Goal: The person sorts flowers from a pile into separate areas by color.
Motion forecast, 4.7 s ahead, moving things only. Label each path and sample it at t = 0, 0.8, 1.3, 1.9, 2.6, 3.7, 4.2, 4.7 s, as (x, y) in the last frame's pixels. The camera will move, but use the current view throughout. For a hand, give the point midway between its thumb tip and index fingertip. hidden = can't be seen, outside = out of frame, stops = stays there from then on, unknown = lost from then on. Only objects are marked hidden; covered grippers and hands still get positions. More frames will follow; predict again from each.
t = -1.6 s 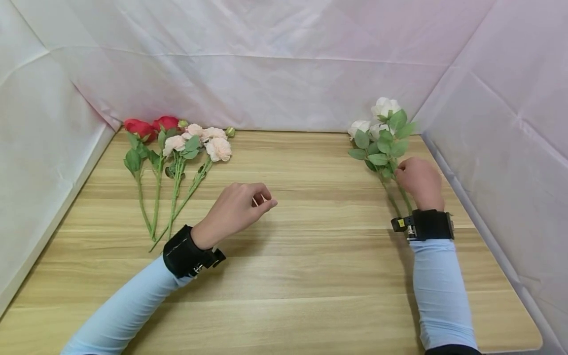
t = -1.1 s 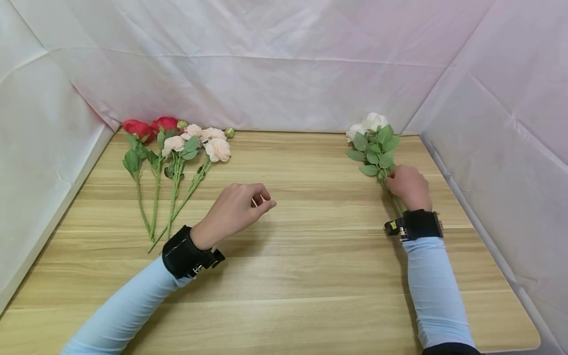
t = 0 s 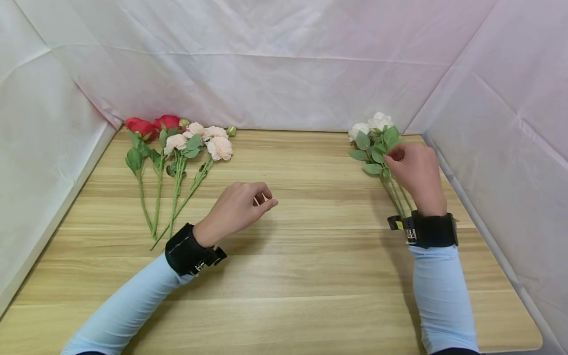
short-stemmed pink flower sprig: (202, 174) (202, 174) (202, 174) (202, 174) (204, 174) (205, 165) (201, 161) (200, 155)
left hand: (273, 204) (273, 202) (269, 201) (215, 164) (191, 192) (189, 176) (188, 169) (195, 164)
right hand: (390, 157) (317, 189) (302, 207) (300, 207) (300, 210) stops

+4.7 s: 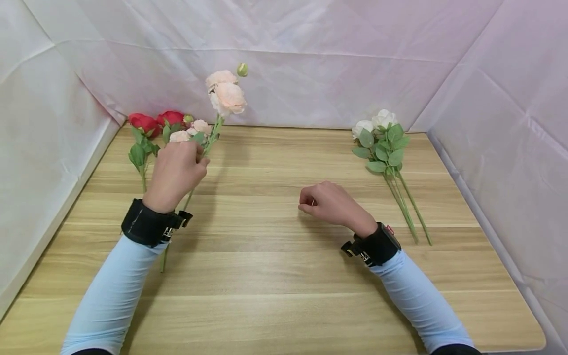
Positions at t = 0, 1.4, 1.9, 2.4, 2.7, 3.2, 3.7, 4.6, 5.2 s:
short-stemmed pink flower sprig: (205, 153) (255, 169) (278, 182) (286, 187) (288, 187) (292, 184) (301, 179) (355, 163) (360, 171)
left hand: (198, 161) (251, 178) (272, 194) (280, 199) (283, 202) (287, 203) (287, 200) stops
right hand: (300, 209) (292, 199) (284, 191) (279, 198) (280, 199) (283, 198) (293, 189) (352, 170) (357, 179)

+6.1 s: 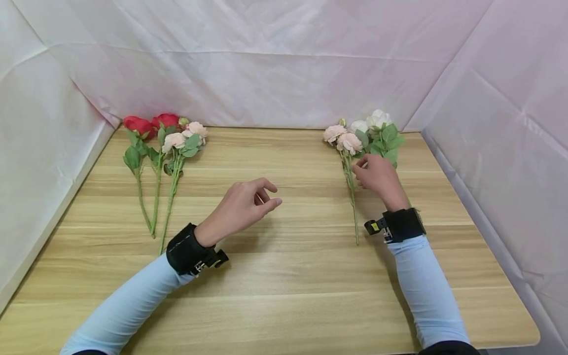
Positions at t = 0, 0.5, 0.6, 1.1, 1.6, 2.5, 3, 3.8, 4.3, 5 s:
long-stemmed leafy pink flower sprig: (176, 173) (176, 173) (176, 173) (176, 173) (176, 173) (176, 173) (182, 158) (179, 164) (178, 156) (183, 152)
left hand: (278, 199) (278, 199) (278, 199) (276, 198) (249, 180) (181, 180) (172, 175) (169, 177) (170, 168) (170, 163)
right hand: (355, 168) (328, 172) (321, 177) (302, 197) stops

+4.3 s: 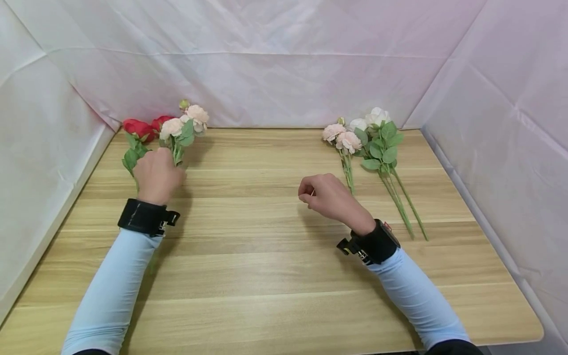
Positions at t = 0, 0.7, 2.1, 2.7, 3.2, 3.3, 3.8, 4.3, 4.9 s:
long-stemmed leafy pink flower sprig: (177, 158) (179, 154) (250, 185) (265, 195) (266, 202) (268, 202) (273, 200) (282, 194) (324, 163)
left hand: (169, 170) (169, 165) (253, 186) (271, 200) (278, 205) (279, 206) (281, 204) (283, 197) (279, 193)
right hand: (299, 198) (300, 199) (292, 203) (276, 196) (273, 200) (274, 201) (276, 199) (283, 190) (326, 157)

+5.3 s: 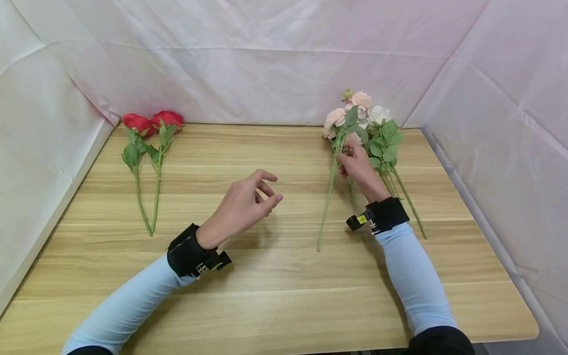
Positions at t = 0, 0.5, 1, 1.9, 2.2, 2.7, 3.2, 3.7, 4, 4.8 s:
long-stemmed leafy pink flower sprig: (337, 153) (337, 157) (328, 163) (317, 167) (312, 157) stops
left hand: (279, 191) (279, 191) (280, 191) (279, 191) (277, 190) (272, 187) (209, 154) (158, 165) (153, 171) (152, 170)
right hand: (337, 149) (340, 151) (331, 159) (316, 166) (317, 165) (317, 159) (308, 171) (304, 175) stops

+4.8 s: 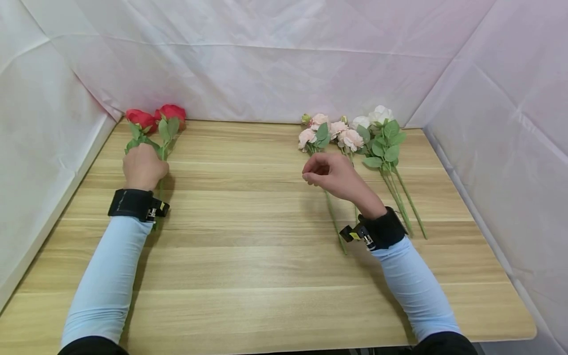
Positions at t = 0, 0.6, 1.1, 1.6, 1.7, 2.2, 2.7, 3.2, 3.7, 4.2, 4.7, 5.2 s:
red rose: (164, 153) (167, 142) (165, 130) (183, 130) (189, 133) (230, 152) (257, 171) (270, 177) (278, 178) (282, 175) (287, 172) (302, 160)
left hand: (155, 167) (159, 157) (162, 141) (180, 144) (185, 145) (224, 163) (251, 181) (266, 192) (275, 195) (279, 193) (278, 192) (270, 183)
right hand: (304, 176) (305, 176) (304, 176) (304, 177) (304, 177) (300, 180) (289, 187) (277, 187) (275, 189) (277, 184) (284, 180) (301, 166)

